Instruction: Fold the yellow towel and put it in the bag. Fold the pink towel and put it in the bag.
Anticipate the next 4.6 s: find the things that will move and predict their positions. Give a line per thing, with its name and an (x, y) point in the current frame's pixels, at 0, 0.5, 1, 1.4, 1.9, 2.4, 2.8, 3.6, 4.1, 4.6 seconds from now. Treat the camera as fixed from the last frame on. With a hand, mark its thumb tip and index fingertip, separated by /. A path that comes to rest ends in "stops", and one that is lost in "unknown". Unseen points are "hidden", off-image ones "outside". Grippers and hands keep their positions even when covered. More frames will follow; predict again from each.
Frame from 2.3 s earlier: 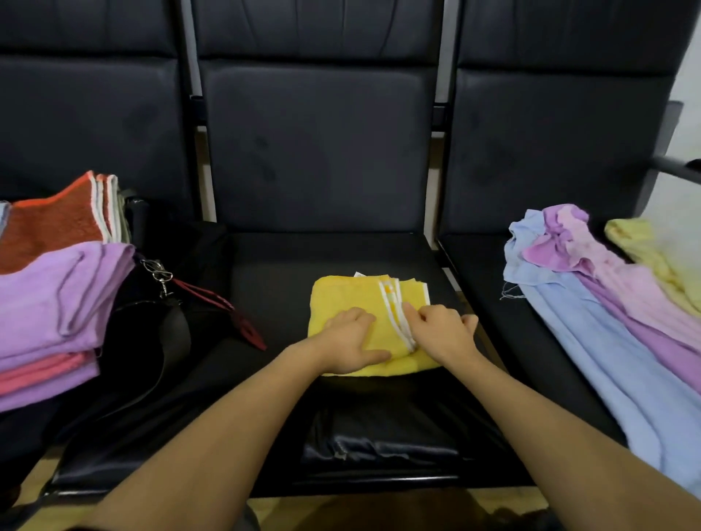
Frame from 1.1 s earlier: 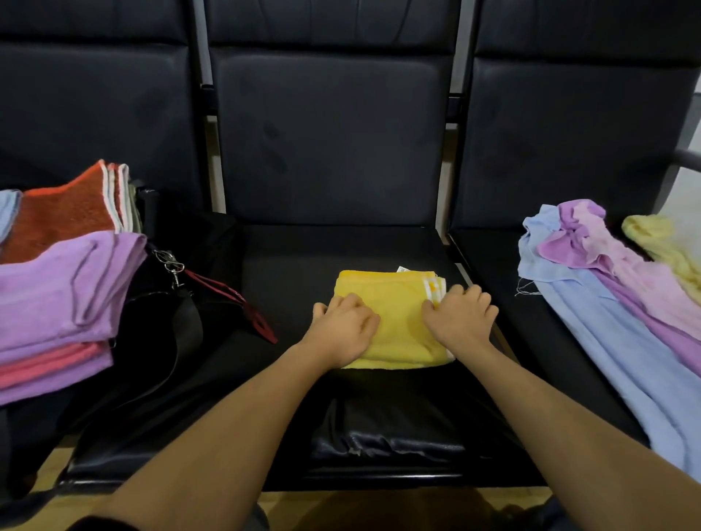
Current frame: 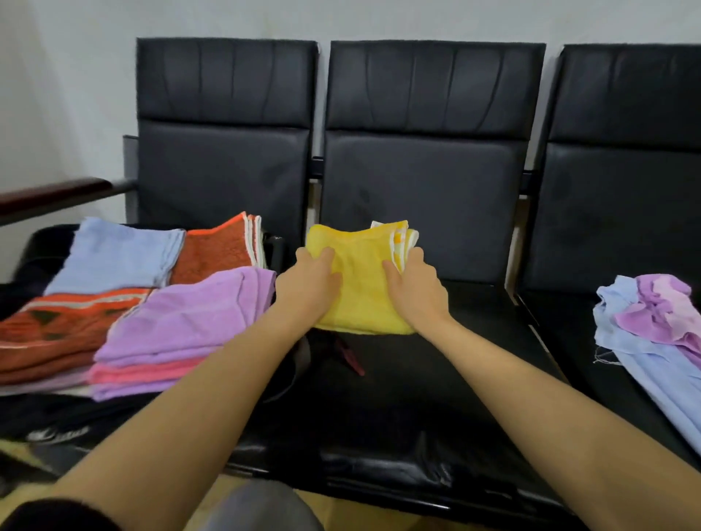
yellow towel with white edges: (361, 278) (238, 235) (223, 252) (219, 254) (212, 246) stops
light pink towel: (677, 307) (677, 307) (677, 307) (677, 307) (677, 307) (677, 307) (677, 307) outside outside outside
left hand: (335, 269)/(325, 254) (205, 227)/(201, 218) (203, 261)/(194, 243) (196, 257)/(192, 238) (242, 231)/(242, 224) (467, 276)/(468, 272) (628, 321)/(632, 319) outside (681, 300)/(696, 302) (681, 255)/(692, 259)
right hand: (387, 258)/(403, 263) (259, 212)/(277, 218) (236, 239)/(259, 226) (226, 243)/(231, 231) (291, 235)/(289, 224) (521, 290)/(514, 292) outside/(700, 350) outside outside outside

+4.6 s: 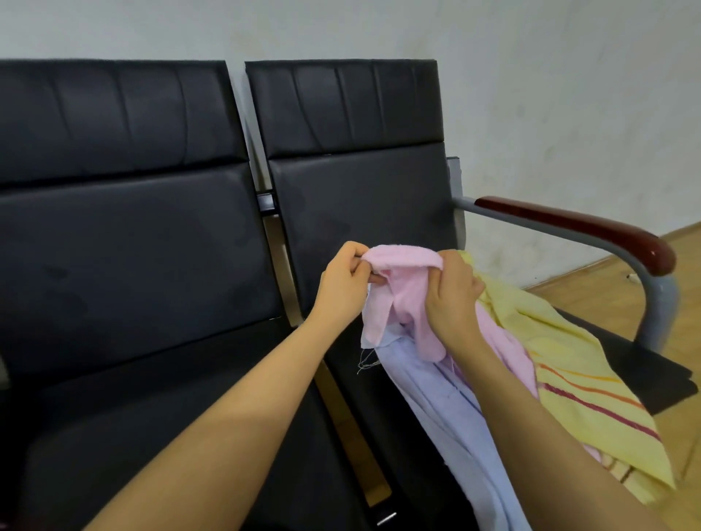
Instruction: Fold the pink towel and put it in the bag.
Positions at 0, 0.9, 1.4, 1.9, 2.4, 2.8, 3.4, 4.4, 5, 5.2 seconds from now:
light pink towel: (422, 301) (339, 408) (329, 449) (305, 446) (281, 451) (274, 452) (258, 471) (215, 495) (190, 497) (187, 494)
left hand: (365, 259)/(374, 260) (145, 320)/(153, 318) (163, 427)/(161, 402) (188, 469)/(194, 445) (173, 476)/(146, 473) (137, 488)/(141, 470) (128, 440)/(151, 421) (124, 433)/(139, 415) (120, 402)/(129, 403) (98, 400)/(114, 392)
right hand: (438, 261)/(426, 266) (217, 306)/(217, 296) (224, 401)/(217, 394) (219, 451)/(215, 416) (224, 430)/(240, 410) (222, 426)/(227, 423) (175, 443)/(172, 446) (195, 380)/(185, 385) (194, 376)/(183, 365) (183, 423)/(189, 409)

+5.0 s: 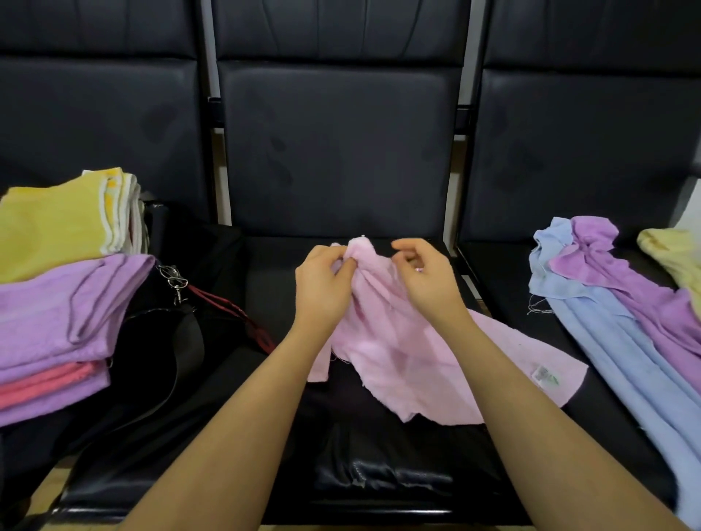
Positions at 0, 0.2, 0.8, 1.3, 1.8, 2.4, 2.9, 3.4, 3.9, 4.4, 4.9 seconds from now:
light pink towel: (411, 345) (401, 343) (403, 335) (398, 342) (387, 331) (360, 299) (384, 229) (363, 235) (375, 201) (373, 207) (371, 220)
left hand: (346, 256)/(348, 260) (333, 249)/(341, 248) (378, 260)/(376, 245) (343, 253)/(358, 248) (324, 262)/(332, 218) (297, 130)/(310, 122) (213, 26)/outside (195, 73)/(223, 26) (200, 38)/(197, 21) (186, 54)/(213, 35) (169, 60)/(192, 66)
right hand: (401, 257)/(391, 246) (378, 293)/(381, 285) (404, 247)/(405, 236) (359, 261)/(380, 261) (396, 230)/(402, 256) (460, 134)/(458, 175) (550, 27)/(535, 26) (580, 37)/(573, 38) (604, 21)/outside (601, 54)/outside (592, 68)/(556, 64)

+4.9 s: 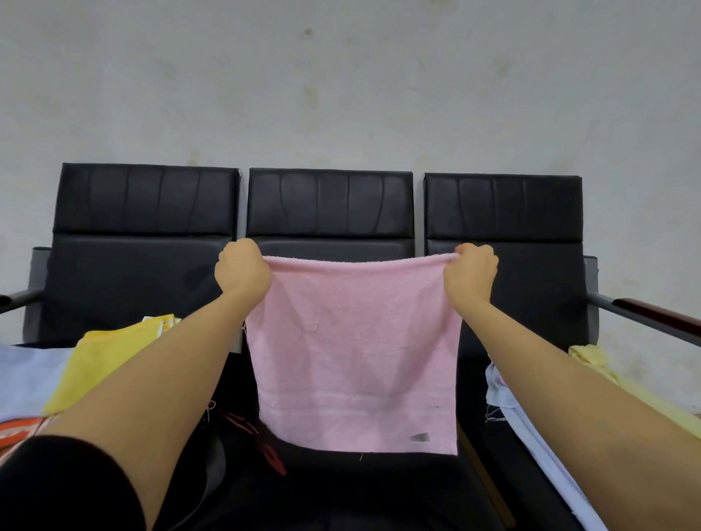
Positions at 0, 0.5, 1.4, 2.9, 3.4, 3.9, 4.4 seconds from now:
light pink towel: (356, 353) (350, 346) (354, 383) (354, 450) (347, 443) (349, 444) (364, 449)
left hand: (242, 267)/(253, 268) (238, 265)/(240, 265) (282, 322)/(286, 303) (274, 419)/(274, 424) (274, 400)/(272, 405) (288, 431)/(284, 422) (287, 448)/(273, 443)
right hand: (467, 268)/(450, 265) (465, 259)/(460, 254) (430, 315)/(419, 306) (422, 399)/(426, 397) (413, 382)/(417, 378) (357, 429)/(353, 408) (376, 429)/(372, 411)

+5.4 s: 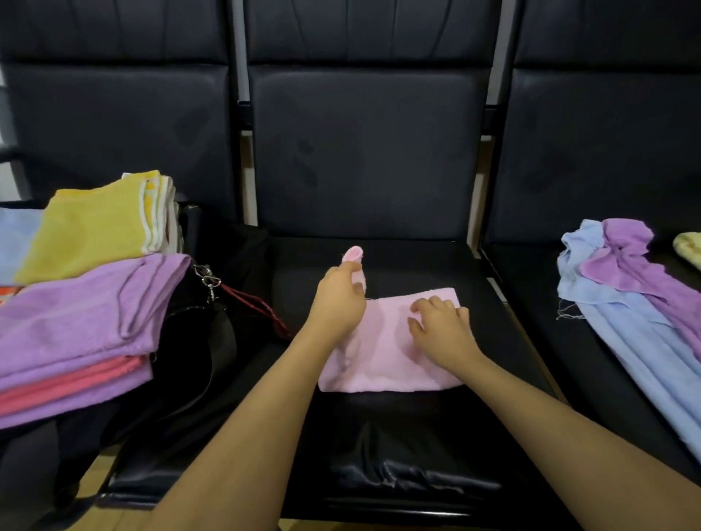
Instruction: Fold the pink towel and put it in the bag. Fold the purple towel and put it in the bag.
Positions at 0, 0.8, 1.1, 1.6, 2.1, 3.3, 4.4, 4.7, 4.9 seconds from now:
light pink towel: (386, 342) (421, 339) (412, 340) (361, 293) (160, 213) (97, 216) hidden hidden hidden
purple towel: (652, 279) (652, 279) (652, 279) (652, 279) (652, 279) (652, 279) (652, 279) (652, 279) outside
left hand: (353, 278)/(355, 254) (380, 333)/(367, 304) (378, 332)/(372, 313) (317, 279)/(316, 259) (124, 211)/(134, 184) (86, 224)/(82, 203) (547, 285)/(550, 291) (632, 306)/(641, 306) (650, 324)/(666, 301)
right hand: (412, 313)/(410, 305) (441, 318)/(479, 317) (436, 318)/(450, 312) (393, 258)/(404, 250) (210, 176)/(234, 141) (132, 209)/(140, 178) (613, 291)/(603, 289) outside outside

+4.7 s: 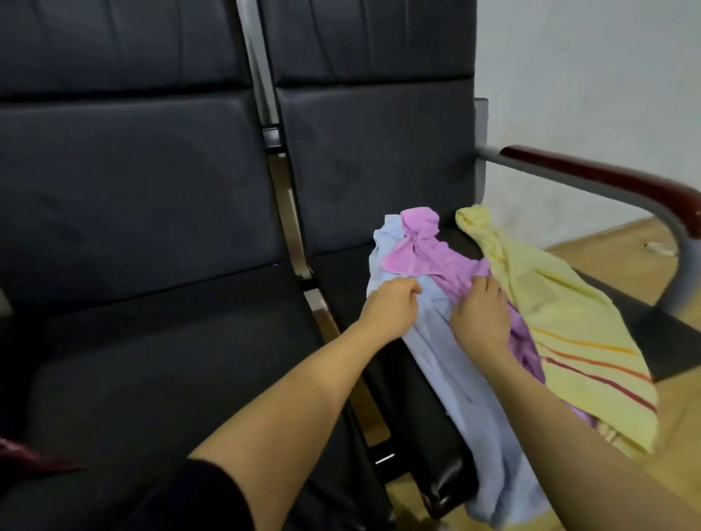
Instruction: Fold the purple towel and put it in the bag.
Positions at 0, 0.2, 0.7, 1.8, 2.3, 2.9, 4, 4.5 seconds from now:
purple towel: (466, 282) (471, 279) (471, 269) (427, 280) (278, 360) (260, 380) (224, 393) (243, 386)
left hand: (408, 296)/(419, 292) (429, 304)/(439, 279) (441, 268)/(439, 218) (307, 202)/(321, 181) (125, 320)/(137, 320) (185, 412)/(173, 387) (97, 378)/(108, 336) (125, 387)/(122, 347)
right hand: (468, 316)/(476, 298) (472, 312)/(481, 304) (464, 242)/(452, 249) (367, 207)/(360, 202) (171, 310)/(195, 297) (252, 349)/(260, 341) (226, 290)/(212, 268) (213, 378)/(228, 372)

